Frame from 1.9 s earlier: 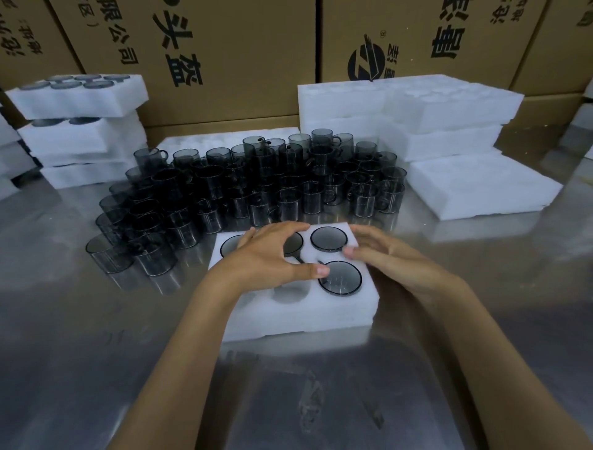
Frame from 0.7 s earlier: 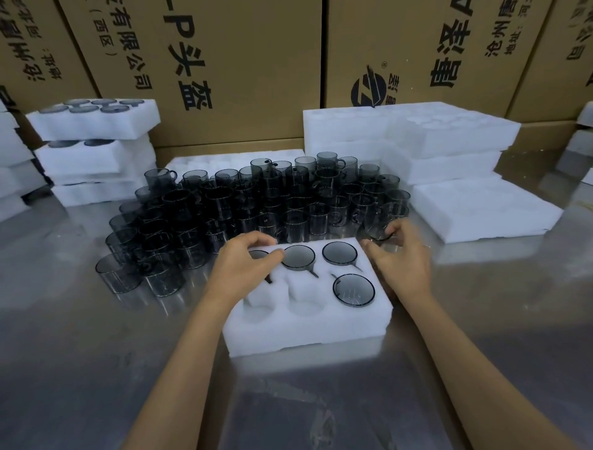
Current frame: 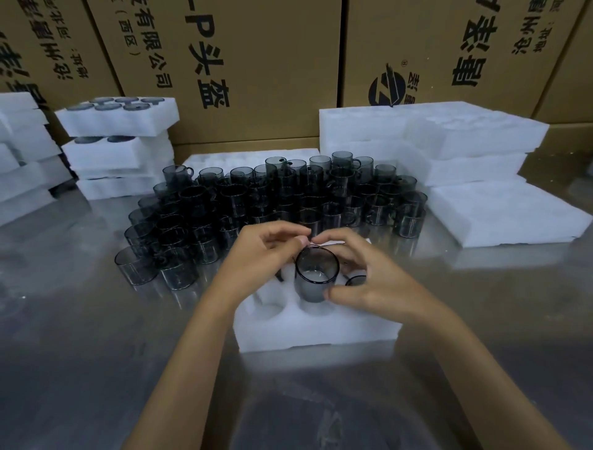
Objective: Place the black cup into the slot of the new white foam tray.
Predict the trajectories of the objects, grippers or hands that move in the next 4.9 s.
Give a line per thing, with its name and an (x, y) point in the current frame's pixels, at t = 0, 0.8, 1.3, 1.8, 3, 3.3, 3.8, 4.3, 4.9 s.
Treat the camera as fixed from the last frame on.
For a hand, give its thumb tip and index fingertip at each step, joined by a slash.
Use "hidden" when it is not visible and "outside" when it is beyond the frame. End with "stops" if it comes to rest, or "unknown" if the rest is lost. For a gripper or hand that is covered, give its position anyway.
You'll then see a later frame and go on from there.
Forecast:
smoky black glass cup: (316, 273) (316, 295) stops
smoky black glass cup: (232, 235) (232, 235) (232, 235) (232, 235) (259, 234) (267, 273) (264, 290) (263, 298) (261, 302)
left hand: (304, 239)/(310, 229) (307, 272)/(303, 255) (304, 265)/(296, 244) (215, 243)/(229, 220) (287, 231)/(263, 214) (257, 220)/(263, 234) (261, 250)/(261, 262) (256, 266)/(254, 267) (271, 308)/(263, 291)
right hand: (321, 293)/(314, 246) (332, 270)/(325, 244) (324, 286)/(324, 255) (326, 283)/(325, 254) (264, 266)/(274, 216) (247, 297)/(271, 259) (248, 308)/(256, 267) (246, 315)/(252, 263) (267, 287)/(275, 257)

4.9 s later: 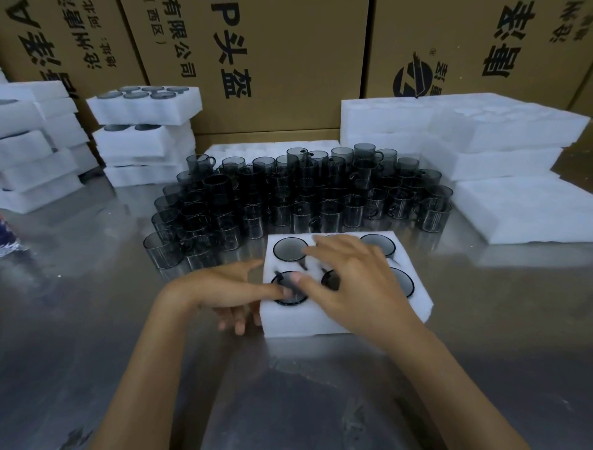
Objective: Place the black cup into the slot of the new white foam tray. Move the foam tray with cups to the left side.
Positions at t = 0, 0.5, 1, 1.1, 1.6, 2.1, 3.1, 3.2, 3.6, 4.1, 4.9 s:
white foam tray: (343, 283) (334, 242) (132, 146) (97, 156) (123, 199) (128, 189) (127, 195) stops
white foam tray: (524, 209) (524, 209) (524, 209) (524, 209) (524, 209) (524, 209) (554, 202) (571, 203) (511, 135) (343, 225) (378, 302)
smoky black glass cup: (335, 280) (332, 252) (146, 134) (118, 142) (143, 186) (147, 179) stops
smoky black glass cup: (289, 288) (281, 251) (135, 179) (111, 180) (132, 201) (134, 199) (139, 193) stops
left hand: (296, 294)/(286, 279) (277, 243)/(289, 231) (139, 189)/(114, 197) (111, 188)/(76, 211) (138, 196)/(102, 222) (161, 193)/(138, 195) (357, 254)/(346, 228) (357, 254)/(348, 228) (353, 243)/(350, 219) (241, 195)/(284, 198) (303, 251)/(297, 286)
right hand: (294, 273)/(300, 245) (405, 208)/(380, 228) (401, 228)/(384, 238) (400, 226)/(383, 237) (392, 227)/(376, 241) (389, 229)/(373, 247) (491, 230)/(507, 215) (493, 230)/(506, 218) (456, 220)/(463, 203) (401, 252)/(404, 259) (421, 261)/(400, 225)

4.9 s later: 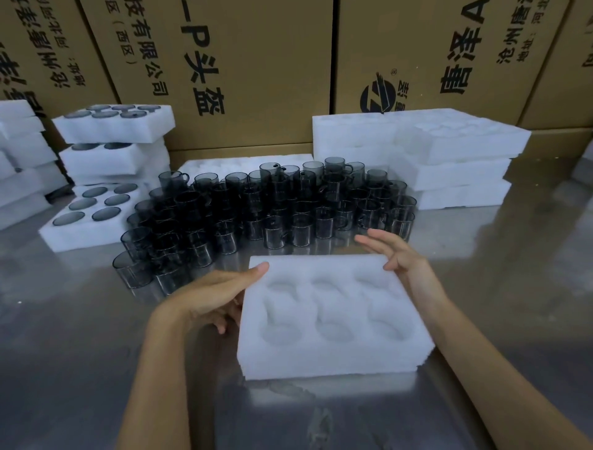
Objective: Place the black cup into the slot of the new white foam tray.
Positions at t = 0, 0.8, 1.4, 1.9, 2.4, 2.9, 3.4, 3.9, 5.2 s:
smoky black glass cup: (172, 276) (192, 240) (300, 255) (277, 273) (271, 278) (271, 285) (269, 278) (277, 276) (277, 276)
smoky black glass cup: (201, 250) (201, 250) (201, 250) (201, 250) (201, 250) (201, 250) (201, 250) (201, 249) (314, 254)
left hand: (269, 266)/(267, 300) (209, 237)/(197, 238) (285, 257)/(284, 236) (274, 263)/(292, 235) (275, 255)/(287, 236) (282, 276)/(286, 265) (265, 257)/(274, 242) (202, 265)/(193, 248) (314, 238)/(305, 222)
right hand: (385, 269)/(365, 236) (370, 269)/(350, 260) (313, 258)/(313, 241) (274, 297)/(307, 304) (291, 281)/(285, 295) (283, 305)/(276, 260) (280, 285)/(277, 256) (285, 283)/(279, 264) (324, 262)/(334, 258)

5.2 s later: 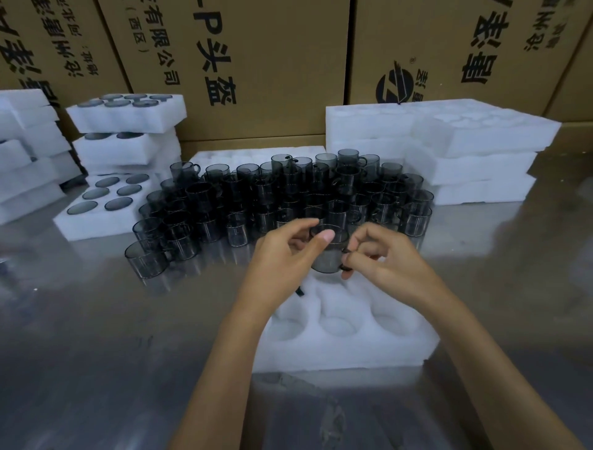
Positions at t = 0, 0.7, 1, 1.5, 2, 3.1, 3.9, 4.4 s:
smoky black glass cup: (328, 249) (332, 266) stops
smoky black glass cup: (145, 260) (145, 260) (145, 260) (145, 260) (150, 267) (382, 251) (384, 259) (379, 267)
left hand: (329, 231)/(320, 215) (334, 266)/(327, 247) (335, 271)/(327, 253) (200, 249)/(174, 226) (174, 266)/(160, 260) (385, 274)/(376, 227) (391, 266)/(374, 229) (375, 266)/(366, 245)
right hand: (339, 257)/(349, 253) (344, 268)/(341, 243) (342, 274)/(341, 246) (344, 269)/(341, 248) (344, 267)/(341, 248) (384, 239)/(388, 239) (386, 234)/(392, 247) (375, 256)/(380, 252)

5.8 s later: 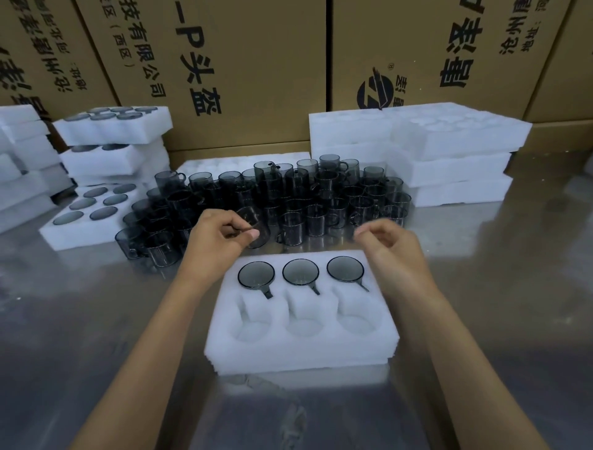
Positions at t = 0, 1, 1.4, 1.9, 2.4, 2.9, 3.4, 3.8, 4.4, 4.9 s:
smoky black glass cup: (252, 228) (233, 310) (239, 317) (241, 322) stops
smoky black glass cup: (221, 229) (221, 229) (221, 229) (221, 229) (217, 236) (212, 238) (287, 242) (301, 256) (306, 306) (307, 313)
left hand: (255, 230)/(251, 231) (238, 283)/(238, 278) (244, 303)/(240, 280) (239, 258)/(237, 250) (213, 247)/(210, 227) (227, 239)/(216, 241) (302, 267)/(291, 201) (310, 289)/(304, 232) (303, 335)/(306, 286) (301, 321)/(305, 261)
right hand: (358, 233)/(354, 234) (241, 338)/(231, 279) (245, 318)/(240, 290) (251, 316)/(253, 278) (263, 279)/(259, 271) (265, 276)/(260, 273) (304, 239)/(297, 230) (305, 254)/(308, 249) (295, 280)/(322, 295) (291, 300)/(302, 254)

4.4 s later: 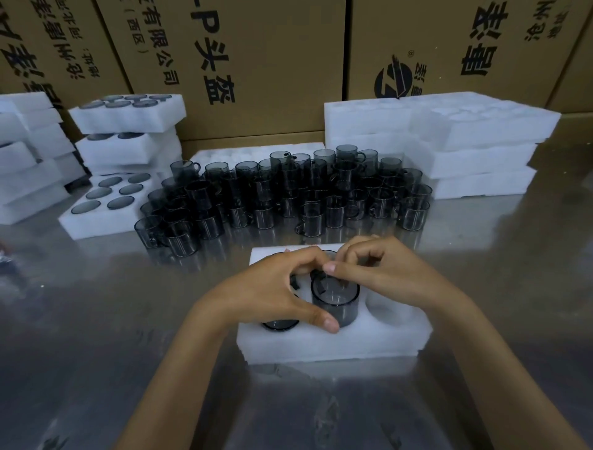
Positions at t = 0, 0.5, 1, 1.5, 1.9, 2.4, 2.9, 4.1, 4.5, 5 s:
white foam tray: (334, 306) (334, 306) (334, 306) (334, 306) (334, 306) (297, 287) (292, 285) (292, 285) (292, 285) (287, 276)
smoky black glass cup: (281, 264) (281, 264) (281, 264) (281, 264) (281, 264) (281, 264) (281, 264) (281, 264) (281, 264) (233, 253)
smoky black glass cup: (323, 262) (323, 262) (323, 262) (323, 262) (323, 262) (293, 249) (290, 248) (290, 248) (290, 248) (282, 241)
smoky black glass cup: (363, 260) (363, 260) (363, 260) (363, 260) (363, 260) (330, 247) (333, 246) (333, 246) (333, 246) (326, 233)
smoky black glass cup: (281, 318) (281, 318) (281, 318) (281, 318) (281, 318) (281, 318) (281, 318) (281, 318) (281, 318) (228, 294)
smoky black glass cup: (335, 297) (335, 304) (333, 305) (323, 296) (323, 296) (299, 286) (300, 287) (300, 287) (300, 287) (293, 280)
smoky black glass cup: (312, 220) (312, 220) (312, 220) (312, 220) (310, 220) (328, 214) (346, 256) (346, 282) (345, 283) (340, 270)
left hand: (337, 326)/(337, 277) (333, 312)/(334, 251) (321, 294)/(330, 249) (317, 281)/(328, 259) (315, 287)/(329, 258) (296, 279)/(307, 250) (303, 256)/(317, 238) (332, 267)/(333, 256) (331, 268)/(335, 250) (301, 230)/(307, 216)
right hand: (326, 270)/(352, 286) (322, 290)/(328, 245) (321, 289)/(329, 245) (360, 231)/(350, 231) (320, 228)/(309, 213) (329, 212)/(337, 212) (317, 265)/(340, 243) (346, 258)/(356, 238) (348, 254)/(341, 265) (344, 265)/(342, 233)

